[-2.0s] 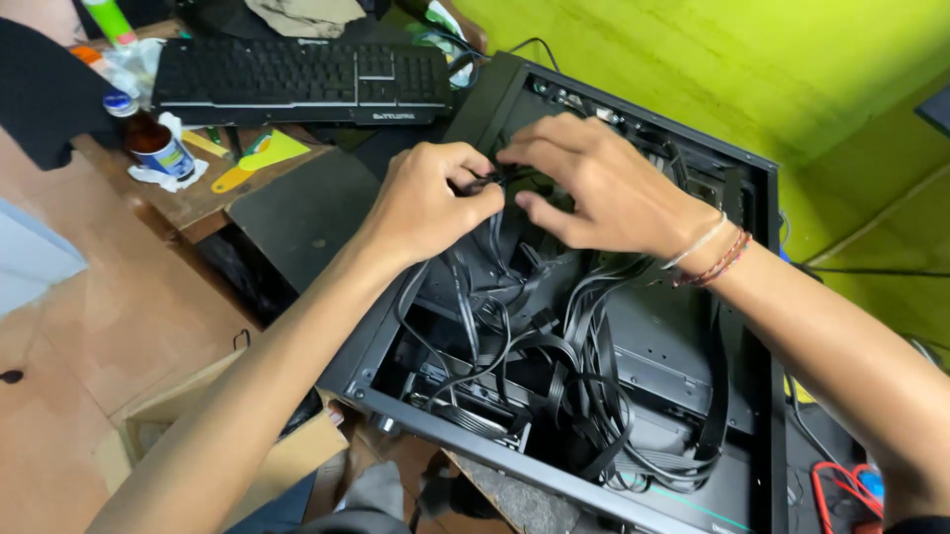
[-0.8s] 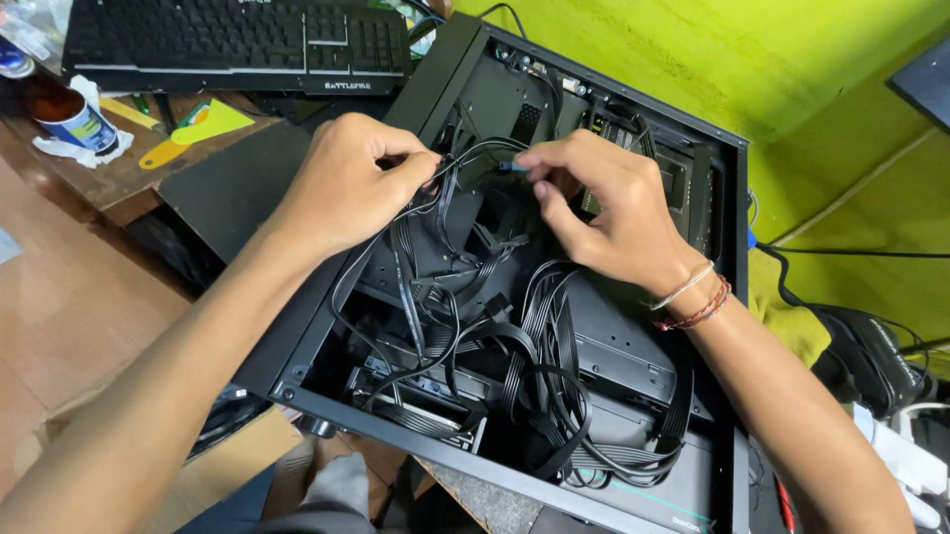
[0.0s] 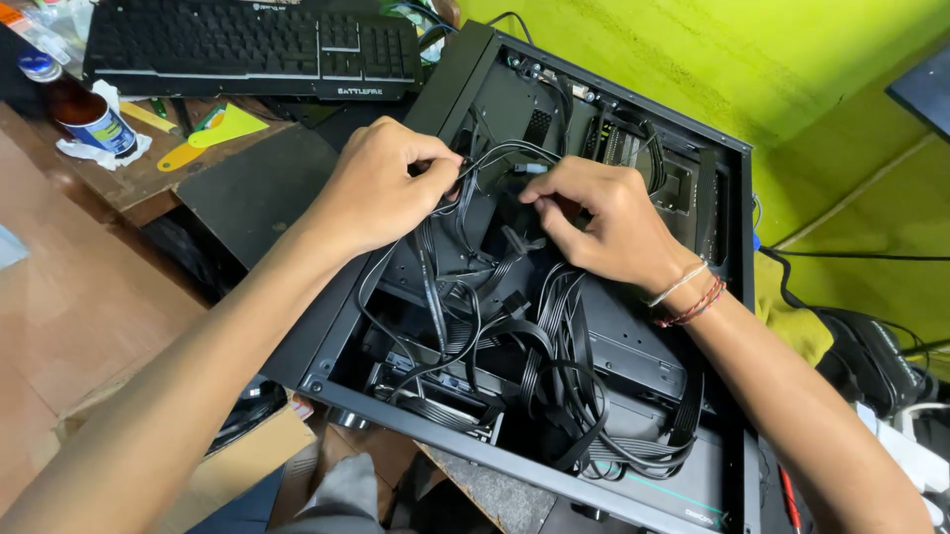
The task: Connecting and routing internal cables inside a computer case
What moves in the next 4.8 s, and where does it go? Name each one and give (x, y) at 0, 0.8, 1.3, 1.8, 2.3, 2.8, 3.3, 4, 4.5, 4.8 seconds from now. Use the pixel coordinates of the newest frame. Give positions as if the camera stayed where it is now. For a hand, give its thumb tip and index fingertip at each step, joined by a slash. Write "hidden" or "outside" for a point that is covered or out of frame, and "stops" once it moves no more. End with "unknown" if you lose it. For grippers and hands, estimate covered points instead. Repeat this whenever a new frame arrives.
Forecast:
bundle of thin black cables: (475, 163) (466, 171) (474, 155) (475, 158) (466, 157) (440, 187) (449, 211) (440, 207) (441, 210) (435, 199)
left hand: (448, 171)/(458, 189) (442, 164)/(439, 201) (450, 162)/(461, 177) (448, 169)/(458, 159) (473, 208)/(442, 140) (354, 245)/(390, 240) (362, 302)/(417, 286) (370, 281)/(419, 232) (373, 301)/(419, 239) (385, 294)/(411, 227)
right hand: (536, 198)/(525, 198) (540, 208)/(518, 210) (530, 219)/(505, 199) (533, 233)/(506, 204) (505, 173)/(477, 125) (501, 194)/(450, 154) (513, 194)/(464, 195) (492, 215)/(449, 191) (493, 212)/(452, 185) (488, 210)/(449, 199)

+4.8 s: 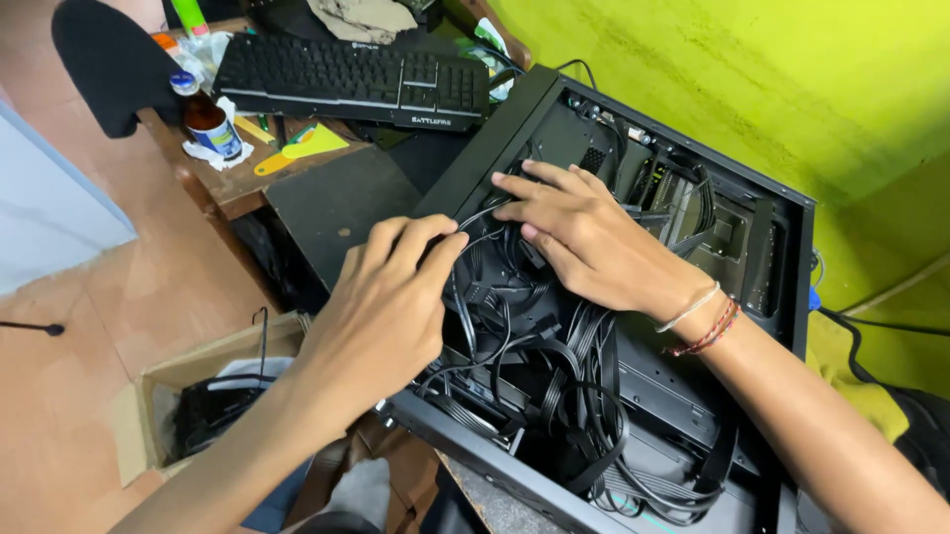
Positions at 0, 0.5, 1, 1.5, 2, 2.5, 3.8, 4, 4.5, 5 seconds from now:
bundle of thin black cables: (482, 217) (483, 217) (479, 223) (482, 213) (490, 223) (478, 226) (496, 211) (496, 208) stops
flat black ribbon power cable: hidden hidden hidden hidden hidden hidden (486, 345) (483, 350) (474, 337) (468, 358)
left hand: (427, 296)/(458, 239) (416, 307)/(474, 233) (433, 301)/(468, 260) (439, 284)/(460, 252) (439, 298)/(470, 257) (451, 278)/(459, 261) (457, 367)/(476, 376) (452, 367)/(470, 377) (463, 347)/(495, 353) (456, 363)/(449, 361)
right hand: (530, 231)/(495, 219) (519, 235)/(495, 223) (519, 230)/(486, 215) (530, 256)/(476, 227) (534, 255)/(502, 248) (518, 248)/(489, 230) (542, 262)/(510, 248) (541, 261)/(510, 248) (537, 266)/(508, 250) (534, 275)/(513, 248)

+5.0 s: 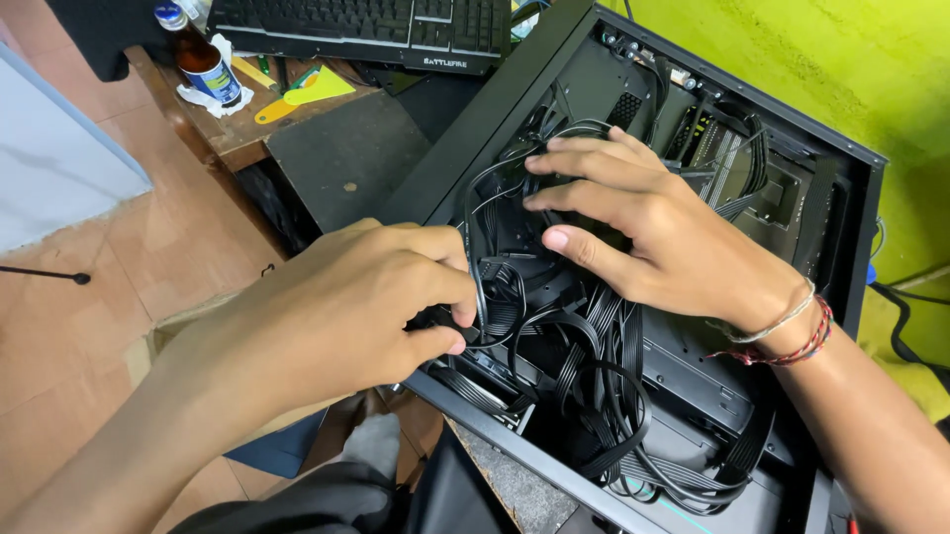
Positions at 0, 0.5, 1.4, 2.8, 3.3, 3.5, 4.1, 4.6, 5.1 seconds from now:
bundle of thin black cables: (517, 156) (534, 147) stops
flat black ribbon power cable: (475, 329) (525, 259) (505, 299) (505, 311) (499, 313) (495, 315) (494, 317) (493, 324) (502, 316)
left hand: (460, 337)/(453, 335) (504, 259)/(513, 258) (434, 289)/(455, 290) (442, 317)/(447, 336) (455, 330)/(452, 320) (430, 318)/(414, 330) (425, 318)/(450, 319) (435, 365)/(436, 338) (417, 313)/(440, 317)
right hand: (553, 241)/(529, 209) (550, 269)/(535, 243) (553, 298)/(528, 277) (553, 302)/(518, 295) (528, 308)/(491, 280) (523, 310)/(489, 288) (517, 314)/(489, 293) stops

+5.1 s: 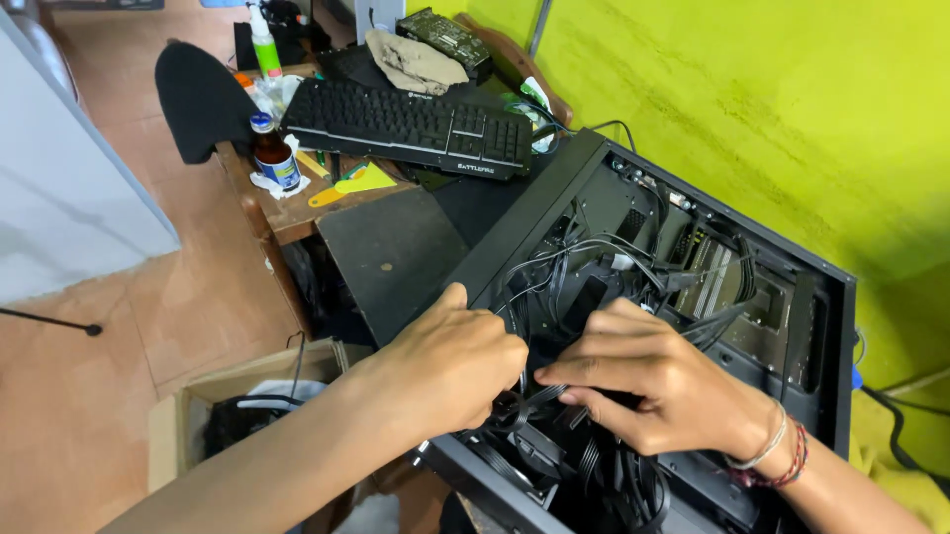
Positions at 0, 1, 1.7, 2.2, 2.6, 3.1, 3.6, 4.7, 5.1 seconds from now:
flat black ribbon power cable: (540, 396) (539, 408) (541, 406) (544, 405) (546, 408) (548, 409) (559, 405) (577, 371) (555, 406)
left hand: (458, 388)/(479, 393) (456, 385)/(474, 396) (481, 407)/(472, 407) (476, 409)/(469, 426) (514, 444)/(520, 450) (488, 453)/(477, 483) (528, 432)/(498, 438) (558, 438)/(544, 432) (529, 354)/(519, 341)
right hand: (561, 397)/(537, 380) (569, 406)/(541, 401) (581, 377)/(550, 367) (577, 377)/(551, 368) (580, 386)/(557, 374) (576, 383)/(553, 375) (588, 414)/(559, 388) (599, 361)/(581, 349) (601, 423)/(625, 414)

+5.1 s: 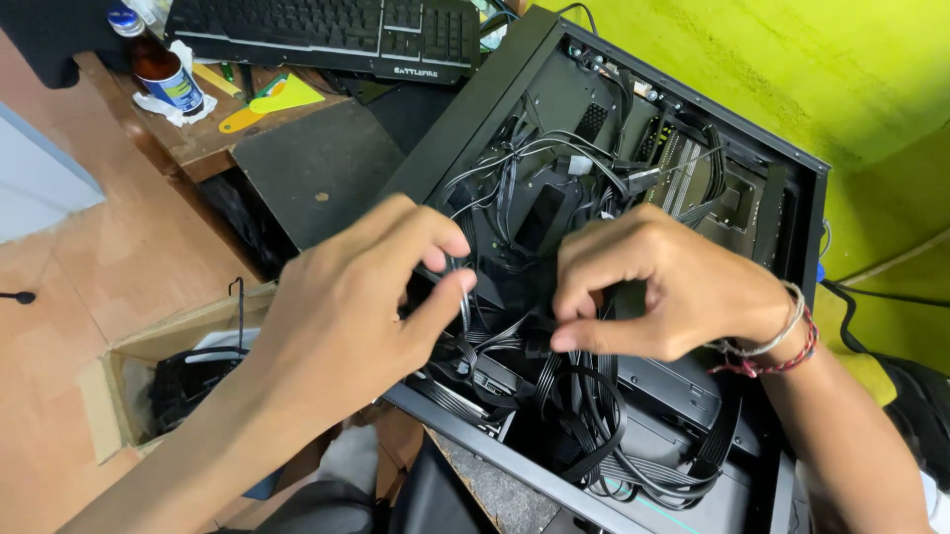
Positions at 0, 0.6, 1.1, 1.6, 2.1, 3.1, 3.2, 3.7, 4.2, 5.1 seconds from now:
bundle of thin black cables: (514, 154) (514, 154) (514, 154) (514, 154) (514, 154) (521, 139) (529, 143) (532, 146) (535, 147) (576, 165)
left hand: (464, 279)/(452, 265) (480, 292)/(445, 206) (484, 299)/(463, 230) (502, 214)/(494, 141) (489, 225)/(497, 154) (473, 231)/(480, 155) (493, 194)/(506, 122) (520, 113)/(522, 116) (547, 111)/(539, 123) (569, 178)/(585, 154)
right hand: (549, 348)/(578, 335) (570, 252)/(585, 255) (583, 239)/(567, 238) (630, 144)/(600, 81) (615, 189)/(581, 142) (592, 188)/(558, 134) (582, 183)/(554, 125) (613, 135)/(570, 108) (601, 149)/(557, 120) (659, 167)/(655, 163)

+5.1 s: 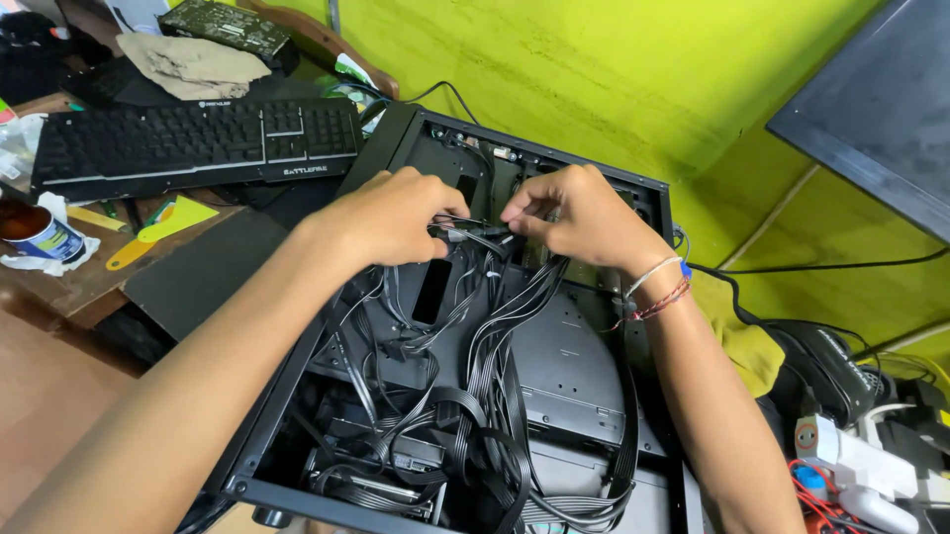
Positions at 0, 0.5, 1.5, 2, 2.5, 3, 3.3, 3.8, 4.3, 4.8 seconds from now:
bundle of thin black cables: (457, 230) (465, 229) (476, 231) (490, 241) (494, 245) (487, 243) (493, 245) (499, 225) (496, 235) (490, 237)
thin black twist tie: (502, 227) (511, 233) (504, 233) (510, 236) (525, 224) (523, 223) (523, 223) (520, 218) (518, 212) (511, 216)
left hand: (443, 251)/(454, 225) (427, 233)/(449, 213) (478, 243)/(484, 227) (495, 267)/(494, 231) (487, 254)/(503, 230) (490, 261)/(500, 231) (489, 252)/(508, 227) (496, 230)/(502, 212) (503, 220)/(513, 213) (467, 214)/(501, 216)
right hand: (512, 226)/(508, 224) (517, 232)/(506, 222) (508, 239)/(508, 234) (513, 235)/(506, 211) (536, 218)/(533, 217) (630, 164)/(593, 163) (570, 192)/(552, 186) (522, 209)/(530, 205) (522, 211)/(527, 234) (519, 220)/(519, 231)

